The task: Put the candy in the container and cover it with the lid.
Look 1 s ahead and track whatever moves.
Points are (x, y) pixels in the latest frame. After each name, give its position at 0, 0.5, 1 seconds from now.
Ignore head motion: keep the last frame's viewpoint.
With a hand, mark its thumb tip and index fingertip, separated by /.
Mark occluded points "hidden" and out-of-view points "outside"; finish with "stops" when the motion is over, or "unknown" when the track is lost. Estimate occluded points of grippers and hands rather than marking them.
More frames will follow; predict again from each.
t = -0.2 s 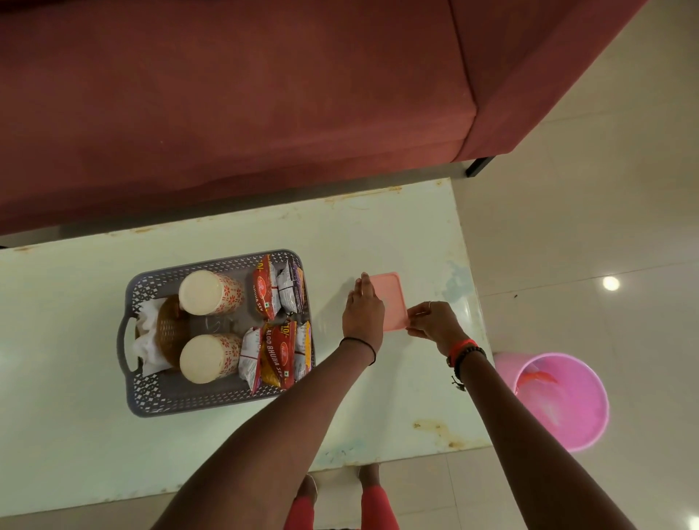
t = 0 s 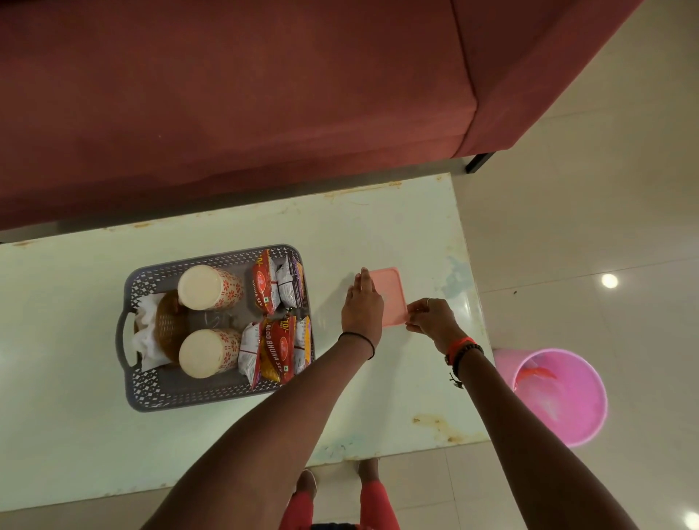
left hand: (370, 306)/(365, 276) (375, 326)/(370, 340) (383, 327)/(386, 326)
right hand: (415, 323)/(409, 317) (408, 307)/(411, 306) (403, 305)/(401, 298)

